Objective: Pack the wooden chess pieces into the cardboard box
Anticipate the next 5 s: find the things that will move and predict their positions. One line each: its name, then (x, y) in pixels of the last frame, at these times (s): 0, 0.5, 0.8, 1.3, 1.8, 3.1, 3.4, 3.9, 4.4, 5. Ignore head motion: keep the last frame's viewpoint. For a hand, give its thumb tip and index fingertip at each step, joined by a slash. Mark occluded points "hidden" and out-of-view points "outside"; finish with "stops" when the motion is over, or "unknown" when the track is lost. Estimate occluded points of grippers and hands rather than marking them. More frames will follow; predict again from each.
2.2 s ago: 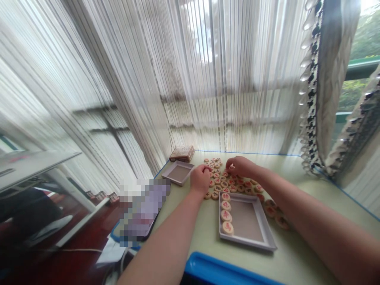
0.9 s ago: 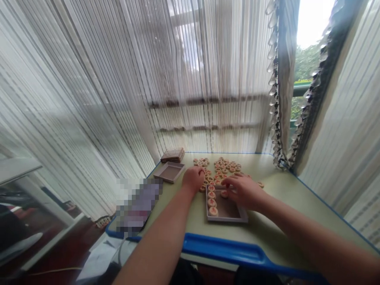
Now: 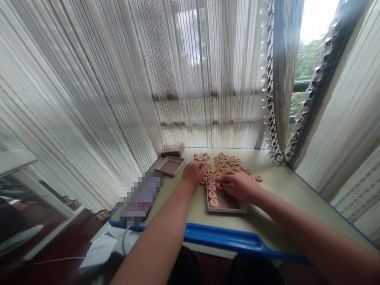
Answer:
left hand: (202, 166)/(204, 170) (203, 168)/(205, 171) (205, 169)/(207, 174) (204, 169)/(207, 167) (203, 170)/(207, 166) (200, 169)/(202, 159) (198, 167)/(201, 157) (205, 166)/(207, 166) (207, 168)/(207, 165) (211, 169)/(208, 168)
right hand: (222, 187)/(222, 186) (221, 184)/(222, 186) (221, 184)/(222, 185) (226, 176)/(224, 168) (242, 172)/(235, 170) (236, 171)/(231, 173) (241, 166)/(237, 163) (236, 164)/(235, 165) (236, 162)/(234, 164) (231, 166)/(228, 169)

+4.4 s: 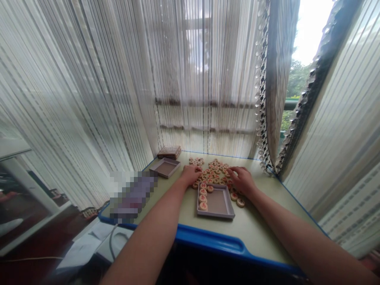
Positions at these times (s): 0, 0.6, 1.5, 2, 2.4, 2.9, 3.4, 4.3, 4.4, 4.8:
round wooden chess piece: hidden hidden (204, 167) (215, 172) (218, 180) (223, 179) (224, 180) (223, 177) (218, 182) (211, 188)
left hand: (200, 173)/(201, 170) (204, 174)/(202, 173) (205, 168)/(203, 166) (216, 172)/(215, 169) (205, 168)/(208, 167) (206, 165)/(210, 165) (202, 171)/(206, 173) (201, 172)/(202, 175) (201, 174)/(202, 177) (201, 175)/(201, 179)
right hand: (229, 170)/(227, 171) (223, 173)/(221, 175) (221, 175)/(220, 176) (218, 177)/(214, 175) (218, 181)/(216, 184) (222, 179)/(223, 181) (227, 183)/(223, 180) (224, 179)/(225, 178) (218, 184)/(219, 182) (212, 191)/(213, 189)

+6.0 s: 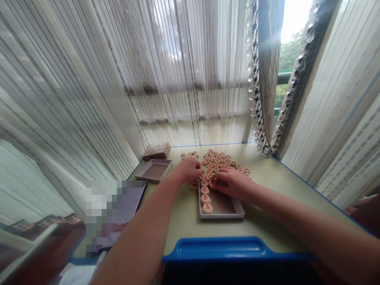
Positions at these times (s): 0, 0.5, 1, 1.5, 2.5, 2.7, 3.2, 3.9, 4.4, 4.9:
round wooden chess piece: (212, 183) (216, 183) (218, 182) (219, 183) (220, 181) (220, 181) (220, 179) (222, 175) stops
round wooden chess piece: hidden hidden hidden hidden hidden hidden hidden (201, 167) (202, 161) (204, 161)
left hand: (201, 171)/(198, 175) (202, 163)/(203, 164) (201, 163)/(201, 165) (202, 164)/(206, 161) (203, 164)/(206, 164) (203, 164)/(207, 163) (201, 164)/(205, 162) (203, 166)/(201, 166) (205, 162)/(203, 158) (207, 161)/(204, 154)
right hand: (214, 186)/(212, 181) (216, 186)/(212, 180) (214, 186)/(210, 182) (217, 187)/(210, 182) (215, 187)/(215, 184) (216, 188)/(213, 181) (217, 187)/(212, 178) (224, 184)/(215, 178) (223, 175)/(219, 177) (222, 171)/(218, 173)

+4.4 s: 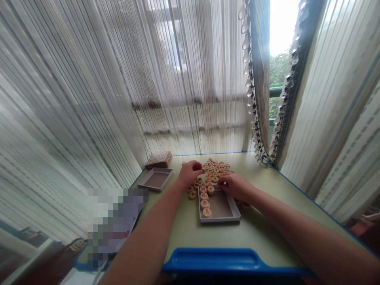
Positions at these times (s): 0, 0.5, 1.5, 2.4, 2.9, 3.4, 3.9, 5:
round wooden chess piece: (201, 171) (204, 171) (215, 176) (214, 193) stops
left hand: (205, 172)/(202, 168) (206, 171)/(204, 164) (213, 171)/(212, 171) (204, 169)/(203, 172) (203, 168)/(204, 173) (205, 169)/(205, 175) (206, 171)/(206, 176) (197, 176)/(205, 175)
right hand: (221, 186)/(218, 187) (221, 181)/(217, 182) (218, 180)/(217, 175) (215, 194)/(215, 195) (217, 195)/(216, 195) (215, 195)/(214, 194) (215, 194)/(214, 191) (221, 181)/(217, 177)

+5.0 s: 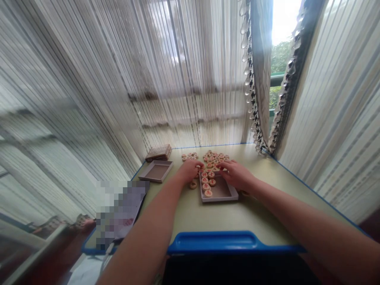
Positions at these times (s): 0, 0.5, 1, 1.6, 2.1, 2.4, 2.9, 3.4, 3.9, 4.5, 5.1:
round wooden chess piece: hidden hidden (200, 168) (201, 168) (204, 161) (213, 164) (216, 172) (213, 182) stops
left hand: (196, 167)/(204, 166) (199, 167)/(201, 167) (199, 168)/(205, 166) (202, 170)/(203, 167) (203, 162)/(205, 161) (213, 165)/(214, 162) (212, 163)/(215, 164) (206, 169)/(208, 170) (205, 169)/(206, 172) stops
right hand: (220, 170)/(216, 167) (223, 172)/(217, 172) (225, 175)/(217, 173) (225, 176)/(217, 173) (218, 174)/(215, 165) (217, 170)/(213, 164) (218, 174)/(216, 171) (215, 185)/(213, 180) (214, 184)/(213, 181) (222, 184)/(217, 186) (221, 183)/(218, 185)

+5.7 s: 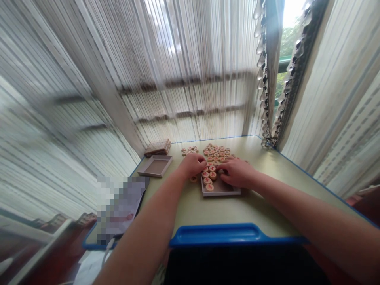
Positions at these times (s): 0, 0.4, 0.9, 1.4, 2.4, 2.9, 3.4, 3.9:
round wooden chess piece: hidden hidden hidden hidden hidden (201, 162) (207, 155) (213, 158)
left hand: (205, 163)/(206, 164) (205, 163)/(206, 164) (205, 159)/(211, 163) (203, 162)/(203, 164) (202, 163)/(203, 161) (203, 163)/(200, 162) (209, 156)/(208, 151) (216, 158)/(214, 158)
right hand: (222, 175)/(215, 172) (222, 176)/(215, 171) (224, 167)/(222, 168) (225, 166)/(223, 167) (227, 158)/(224, 161) (225, 159)/(224, 160) (224, 160)/(225, 160) (216, 162)/(213, 155)

